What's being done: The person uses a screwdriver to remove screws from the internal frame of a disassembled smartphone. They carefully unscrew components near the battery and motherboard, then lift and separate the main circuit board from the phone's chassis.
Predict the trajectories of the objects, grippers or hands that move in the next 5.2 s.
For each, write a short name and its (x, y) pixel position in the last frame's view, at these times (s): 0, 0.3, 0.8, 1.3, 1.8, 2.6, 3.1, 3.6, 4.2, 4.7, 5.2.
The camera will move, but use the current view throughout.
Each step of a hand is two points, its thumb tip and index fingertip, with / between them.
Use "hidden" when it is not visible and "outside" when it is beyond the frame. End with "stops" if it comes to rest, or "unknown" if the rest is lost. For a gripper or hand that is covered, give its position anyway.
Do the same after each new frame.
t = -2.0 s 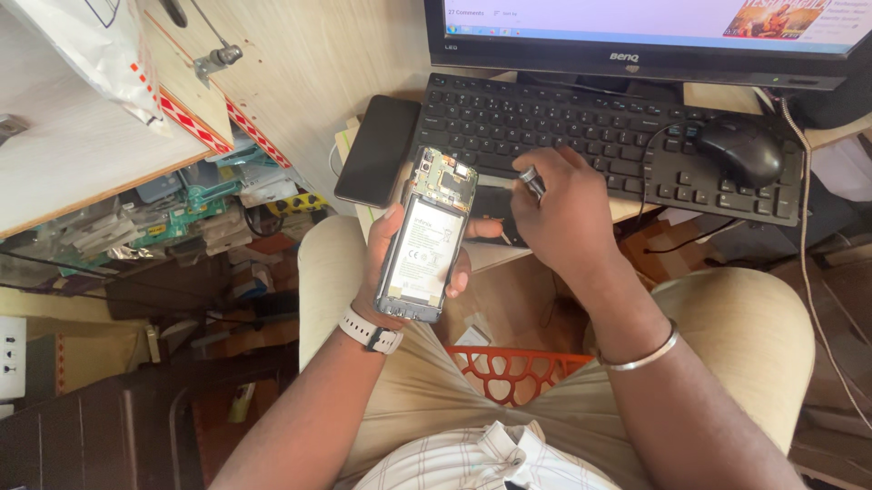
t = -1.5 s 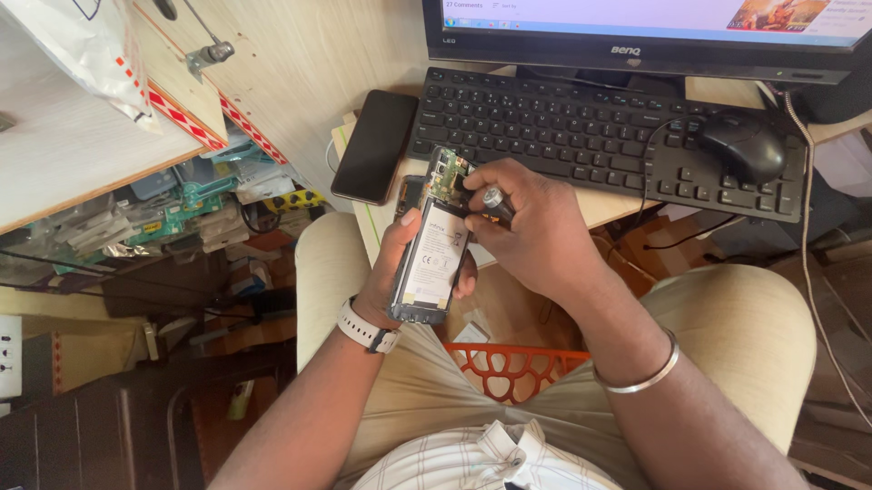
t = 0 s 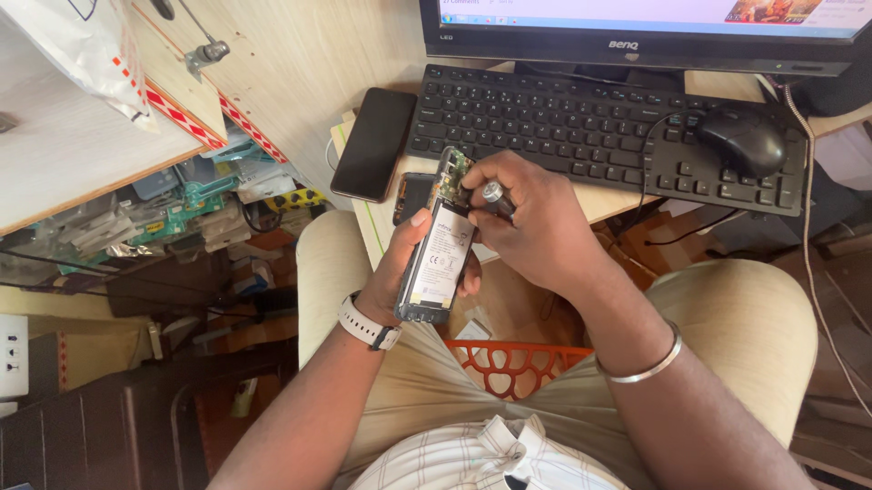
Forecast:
opened smartphone chassis: (439, 237) (440, 240) (443, 243) (434, 188) (444, 124) (442, 139) (443, 138) (445, 139) (431, 142) (417, 138) (416, 142)
silver precision screwdriver: (496, 197) (496, 198) (495, 197) (583, 155) (569, 154) (505, 189) stops
white-labelled phone battery: (439, 257) (442, 261) (445, 266) (436, 207) (453, 142) (450, 155) (450, 154) (451, 155) (441, 157) (427, 152) (428, 154)
left hand: (419, 207)/(480, 233) (423, 209)/(477, 243) (427, 216)/(479, 247) (387, 156)/(467, 147) (388, 105)/(458, 70) (390, 119)/(460, 92) (391, 121)/(462, 89) (398, 123)/(464, 95) (386, 124)/(450, 94) (368, 122)/(430, 90) (366, 124)/(423, 91)
right hand: (472, 212)/(470, 182) (458, 217)/(469, 180) (465, 219)/(471, 185) (582, 105)/(545, 145) (549, 171)/(547, 148) (489, 204)/(483, 187) (492, 196)/(485, 183) (483, 211)/(478, 191) (475, 214)/(467, 196) (479, 212)/(475, 184) (479, 210)/(477, 184)

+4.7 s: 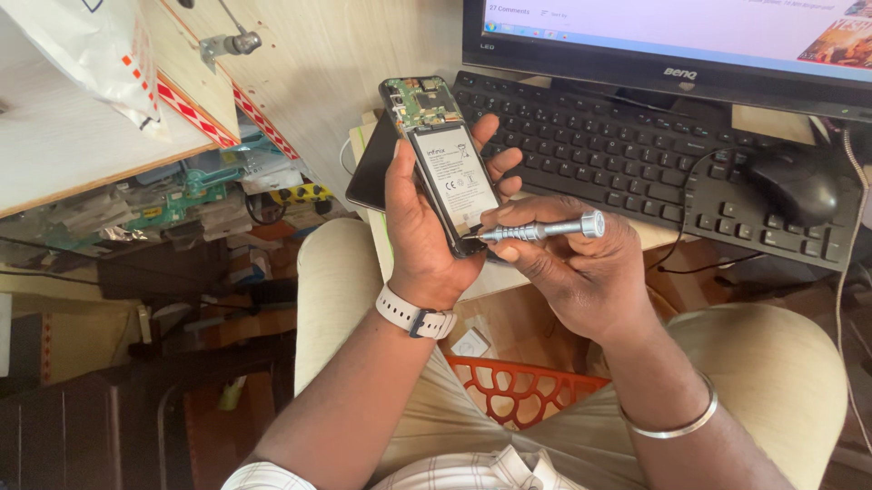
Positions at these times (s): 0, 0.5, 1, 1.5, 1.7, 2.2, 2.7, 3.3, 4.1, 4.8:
opened smartphone chassis: (444, 165) (442, 168) (454, 171) (486, 178) (504, 190) (515, 204) (516, 207) (515, 206) (512, 215) (502, 210)
silver precision screwdriver: (537, 230) (537, 229) (560, 213) (642, 158) (666, 149) (663, 156) (657, 163) (653, 170) (626, 172) (628, 173)
white-labelled phone battery: (454, 180) (453, 182) (462, 186) (490, 200) (503, 217) (510, 228) (509, 231) (507, 231) (502, 239) (493, 236)
left hand: (394, 144)/(462, 115) (391, 146)/(455, 114) (405, 144)/(472, 117) (430, 143)/(516, 117) (450, 159)/(540, 150) (465, 179)/(555, 172) (470, 180)/(555, 175) (470, 177)/(555, 177) (484, 183)/(547, 188) (467, 177)/(540, 184)
right hand: (506, 252)/(504, 222) (506, 251)/(506, 223) (528, 233)/(527, 216) (629, 163)/(615, 149) (646, 151)/(636, 139) (640, 161)/(629, 149) (631, 169)/(625, 153) (622, 177)/(625, 159) (594, 177)/(593, 170) (602, 180)/(595, 169)

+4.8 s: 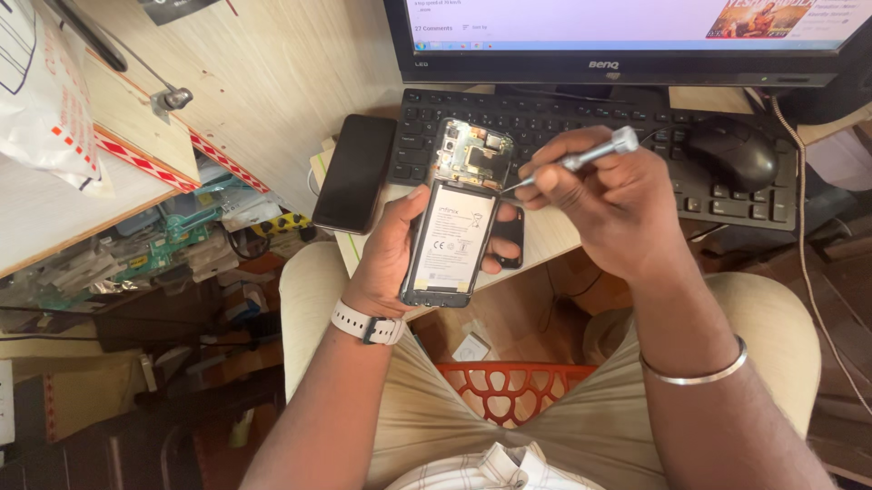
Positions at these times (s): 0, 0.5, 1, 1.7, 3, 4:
opened smartphone chassis: (456, 214) (453, 209) (452, 209) (455, 216) (467, 223) (417, 202)
silver precision screwdriver: (568, 163) (578, 160) (560, 179) (568, 169) (579, 161) (502, 188)
white-labelled phone battery: (451, 240) (449, 234) (446, 234) (449, 242) (460, 245) (424, 218)
left hand: (416, 186)/(490, 184) (402, 179)/(487, 173) (401, 183)/(484, 176) (411, 189)/(491, 190) (435, 187)/(504, 187) (363, 180)/(429, 151)
right hand: (544, 173)/(539, 163) (555, 169)/(549, 157) (523, 192)/(524, 174) (539, 179)/(532, 172) (556, 171)/(549, 183) (478, 207)/(493, 217)

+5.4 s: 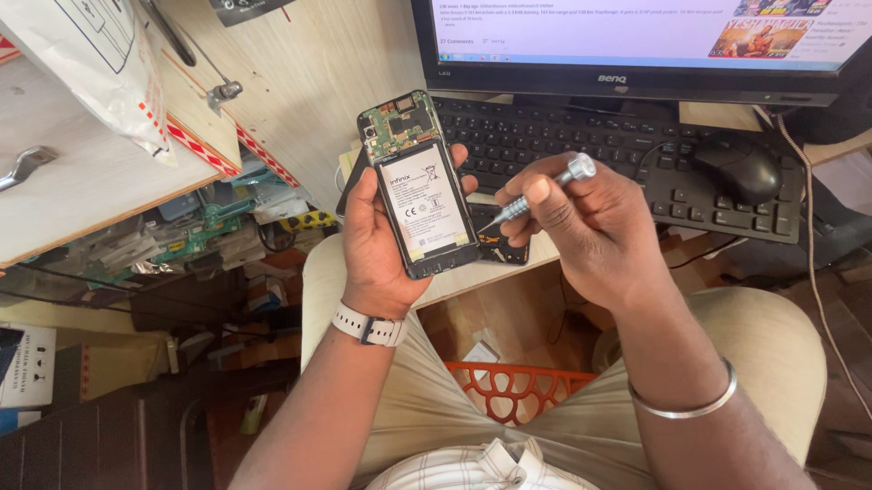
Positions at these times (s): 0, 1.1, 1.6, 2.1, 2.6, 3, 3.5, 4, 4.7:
opened smartphone chassis: (418, 185) (411, 178) (414, 190) (450, 205) (454, 205) (472, 230) (483, 247) (485, 269) (490, 282)
silver precision screwdriver: (538, 196) (558, 182) (491, 245) (501, 230) (512, 221) (534, 204) (544, 191) (554, 191) (562, 203)
white-labelled phone battery: (424, 201) (419, 195) (427, 204) (460, 231) (464, 234) (475, 255) (480, 272) (483, 291) (485, 301)
left hand: (362, 168)/(424, 135) (354, 163)/(411, 129) (349, 168)/(426, 132) (389, 185)/(460, 157) (402, 189)/(457, 158) (429, 198)/(480, 192) (447, 191)/(512, 206) (471, 203)/(529, 221) (485, 213)/(541, 232)
right hand: (539, 186)/(516, 197) (558, 176)/(534, 178) (468, 265)/(462, 231) (472, 245)/(470, 214) (488, 233)/(477, 207) (507, 218)/(501, 195) (521, 202)/(514, 187) (531, 199)/(523, 198) (558, 202)/(542, 210)

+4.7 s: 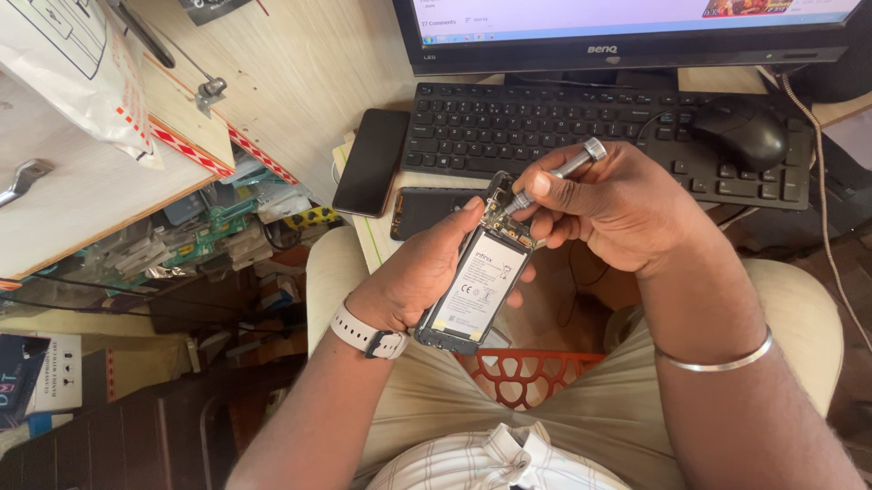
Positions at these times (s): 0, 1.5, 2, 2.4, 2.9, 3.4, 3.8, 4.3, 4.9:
opened smartphone chassis: (481, 267) (467, 262) (470, 266) (472, 277) (480, 295) (476, 293) (451, 226) (448, 244) (439, 253)
silver precision screwdriver: (549, 181) (525, 165) (530, 170) (528, 180) (535, 190) (535, 195) (548, 158) (532, 174) (529, 184)
white-labelled phone battery: (477, 286) (465, 279) (467, 284) (465, 295) (471, 308) (465, 309) (440, 246) (436, 258) (427, 265)
left hand: (471, 196)/(532, 212) (461, 185)/(516, 214) (471, 201)/(518, 219) (480, 211)/(523, 238) (491, 230)/(520, 268) (490, 223)/(509, 289) (471, 179)/(494, 222) (471, 199)/(485, 242) (471, 227)/(480, 254)
right hand: (544, 180)/(529, 190) (509, 177)/(509, 166) (512, 187)/(533, 133) (510, 197)/(535, 153) (515, 200)/(534, 178) (515, 198)/(533, 185) (537, 163)/(570, 139) (517, 178)/(550, 153) (514, 186)/(548, 170)

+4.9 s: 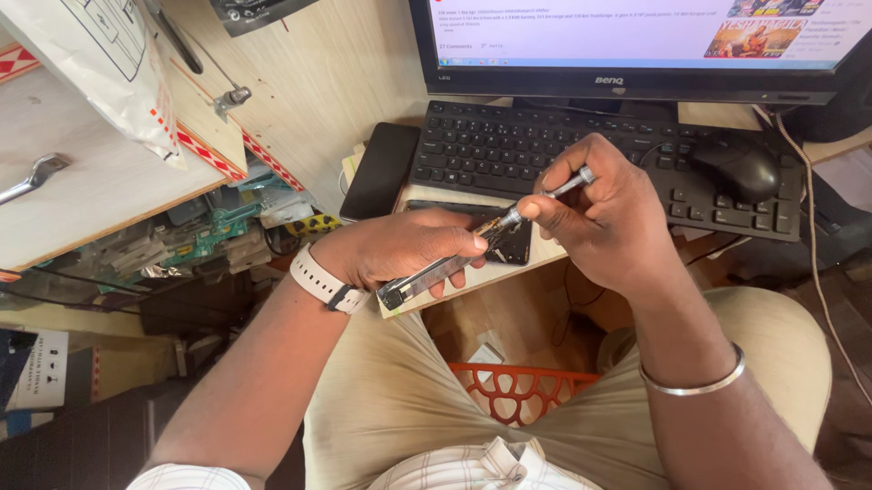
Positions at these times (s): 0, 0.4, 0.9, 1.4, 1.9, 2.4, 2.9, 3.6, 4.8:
opened smartphone chassis: (447, 264) (453, 273) (464, 276) (453, 257) (451, 235) (439, 218) (444, 184) (457, 205) (394, 219)
silver precision screwdriver: (538, 203) (543, 207) (553, 210) (545, 204) (543, 205) (611, 162) (494, 228) (484, 236) (528, 203)
white-labelled phone battery: (435, 275) (439, 286) (447, 290) (430, 273) (430, 259) (429, 245) hidden hidden (483, 222)
left hand: (480, 240)/(485, 267) (490, 255)/(490, 278) (507, 266)/(506, 280) (497, 249)/(515, 240) (474, 225)/(495, 232) (458, 203)/(476, 197) (456, 174)/(444, 117) (472, 200)/(445, 136) (346, 195)/(408, 174)
right hand: (524, 204)/(557, 190) (534, 207)/(557, 196) (537, 210)/(561, 204) (518, 213)/(559, 191) (493, 215)/(538, 199) (590, 155)/(650, 118) (465, 235)/(466, 218) (479, 255)/(478, 234) (511, 214)/(503, 205)

